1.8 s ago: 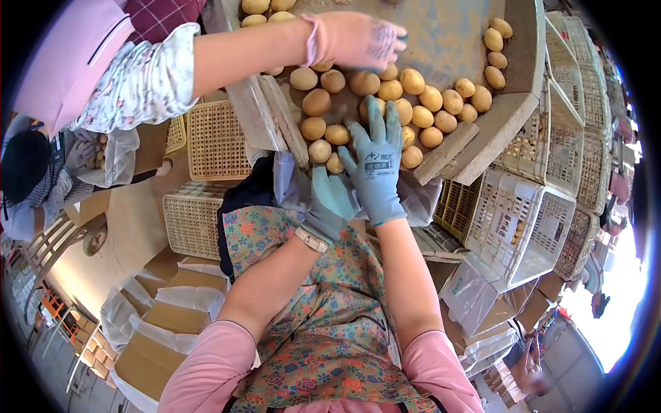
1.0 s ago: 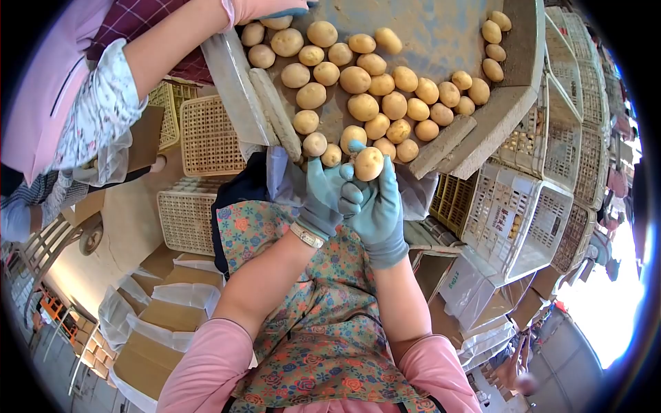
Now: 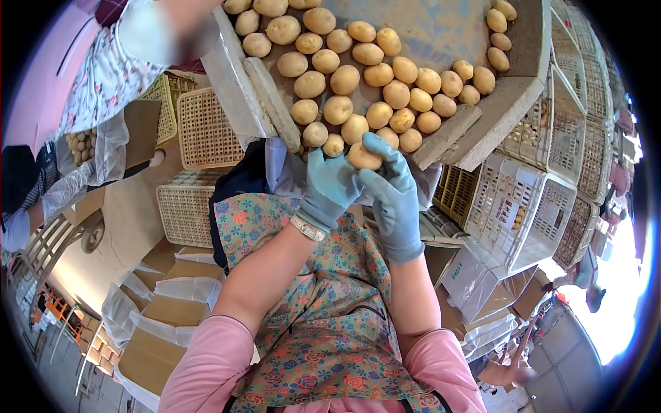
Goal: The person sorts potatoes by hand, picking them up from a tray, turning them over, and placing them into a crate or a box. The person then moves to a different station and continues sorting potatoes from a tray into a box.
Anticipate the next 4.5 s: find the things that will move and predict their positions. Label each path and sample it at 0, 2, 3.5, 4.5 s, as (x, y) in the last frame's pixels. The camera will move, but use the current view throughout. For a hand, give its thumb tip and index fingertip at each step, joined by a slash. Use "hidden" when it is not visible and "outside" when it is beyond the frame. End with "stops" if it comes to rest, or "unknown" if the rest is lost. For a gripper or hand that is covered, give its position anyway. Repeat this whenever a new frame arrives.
left hand: (323, 142)/(360, 135) (302, 142)/(341, 123) (331, 155)/(335, 137) (323, 130)/(362, 114)
right hand: (361, 180)/(369, 140) (340, 154)/(331, 126) (468, 132)/(466, 117) (443, 108)/(442, 92)

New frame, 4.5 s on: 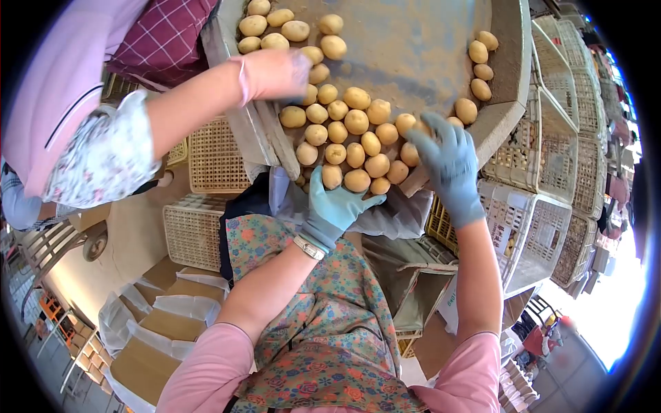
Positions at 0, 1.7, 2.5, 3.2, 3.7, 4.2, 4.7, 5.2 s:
left hand: (322, 160)/(357, 147) (307, 166)/(341, 153) (307, 161)/(344, 148) (306, 166)/(338, 152) (309, 166)/(340, 154) (312, 164)/(346, 151) (318, 170)/(331, 156) (306, 165)/(342, 150)
right hand: (426, 138)/(425, 125) (340, 144)/(341, 118) (485, 154)/(494, 140) (355, 166)/(362, 139) (323, 139)/(333, 93) (415, 193)/(423, 171) (415, 193)/(422, 170) (359, 126)/(349, 93)

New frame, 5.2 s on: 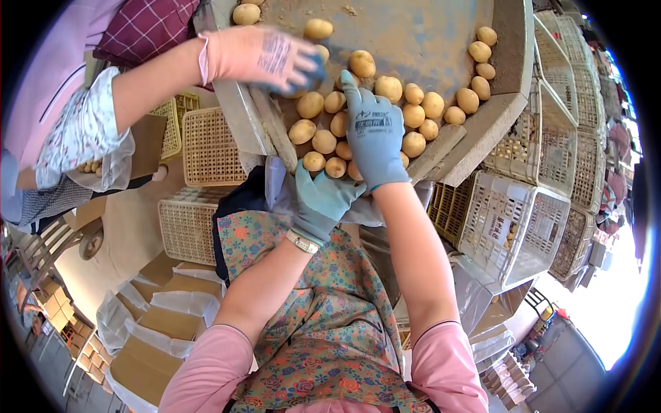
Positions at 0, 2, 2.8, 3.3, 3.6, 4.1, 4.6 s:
left hand: (303, 155)/(340, 140) (316, 152)/(352, 138) (315, 156)/(346, 141) (314, 159)/(348, 140) (314, 157)/(347, 148) (313, 155)/(351, 144) (318, 149)/(351, 136)
right hand: (358, 115)/(348, 81) (508, 213)/(503, 180) (346, 75)/(348, 56) (299, 107)/(297, 97) (283, 60)/(273, 35) (303, 53)/(294, 39) (415, 267)/(425, 253)

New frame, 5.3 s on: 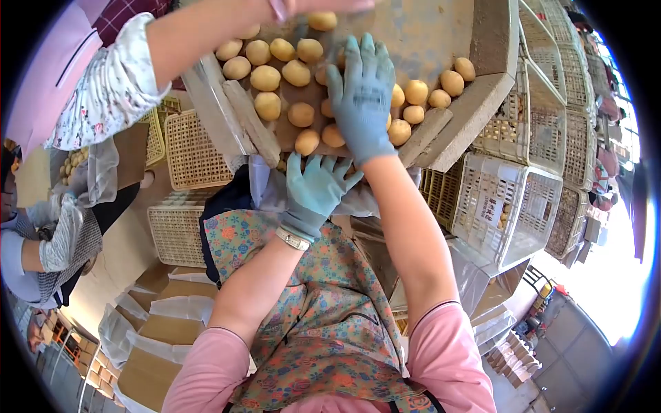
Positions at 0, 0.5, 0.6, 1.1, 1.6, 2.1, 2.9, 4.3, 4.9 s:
oblong yellow potato: hidden (299, 152) (299, 152) (299, 152) (327, 144) (323, 160) hidden hidden hidden
left hand: (294, 149)/(325, 139) (294, 150)/(330, 137) (293, 148)/(330, 134) (294, 148)/(330, 130) (301, 156)/(324, 141) (292, 147)/(321, 131) (300, 142)/(321, 126) (322, 101)/(368, 97) (290, 150)/(327, 133)
right hand: (313, 87)/(316, 58) (425, 98)/(432, 74) (422, 133)/(426, 113) (424, 140)/(421, 122) (427, 139)/(422, 123) (349, 143)/(383, 115) (413, 156)/(414, 131) (351, 161)/(375, 127) (352, 167)/(368, 141)

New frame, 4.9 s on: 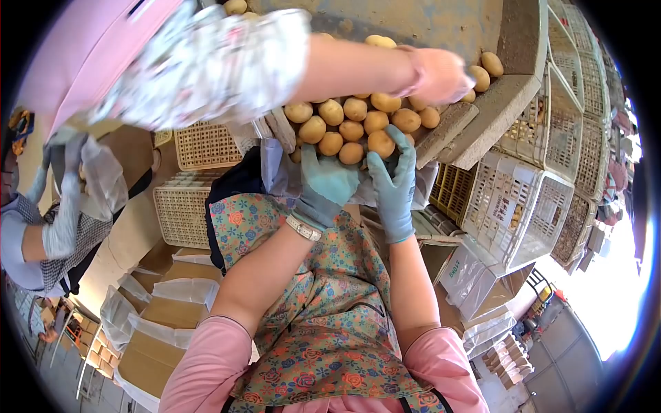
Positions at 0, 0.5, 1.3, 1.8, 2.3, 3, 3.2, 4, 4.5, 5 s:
round golden potato: (381, 144) (382, 143) (362, 176) (360, 194) (355, 196) (351, 200) (353, 202) (356, 199) (352, 193) (336, 189)
left hand: (306, 135)/(345, 119) (311, 137)/(344, 122) (324, 144)/(350, 146) (309, 133)/(350, 124) (292, 74)/(301, 68) (314, 58)/(320, 56) (306, 117)/(336, 106) (344, 157)/(347, 135) (334, 162)/(340, 156) (318, 122)/(349, 122)
right hand: (371, 157)/(390, 131) (372, 156)/(397, 132) (372, 193)/(367, 153) (371, 184)/(356, 172) (365, 194)/(348, 181) (359, 205)/(344, 187) (352, 208)/(345, 187) (364, 198)/(352, 187) (389, 172)/(346, 171) (328, 197)/(337, 170)

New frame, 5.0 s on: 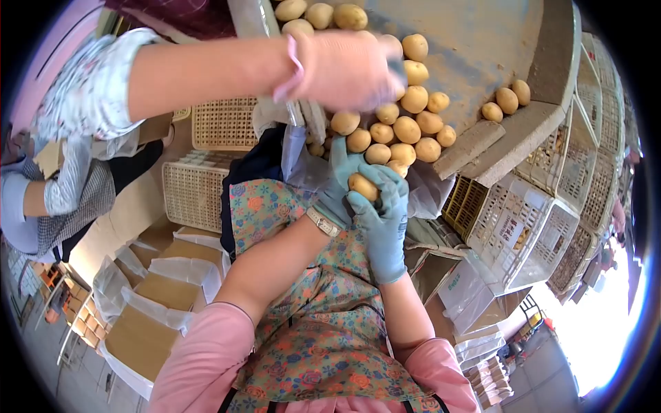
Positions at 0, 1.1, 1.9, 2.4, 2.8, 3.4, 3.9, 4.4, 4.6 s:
round golden potato: (362, 188) (369, 177) (370, 175) (369, 174) (407, 186) hidden hidden hidden hidden
left hand: (352, 118)/(381, 123) (366, 84)/(377, 94) (350, 128)/(377, 119) (352, 136)/(374, 120) (350, 128)/(386, 119) (349, 130)/(384, 122) (348, 128)/(379, 116) (348, 128)/(379, 118) (341, 129)/(371, 118)
right hand: (353, 194)/(365, 169) (374, 185)/(374, 166) (378, 187)/(375, 162) (374, 183)/(373, 161) (396, 188)/(411, 170) (415, 23)/(445, 6) (462, 165)/(464, 153) stops

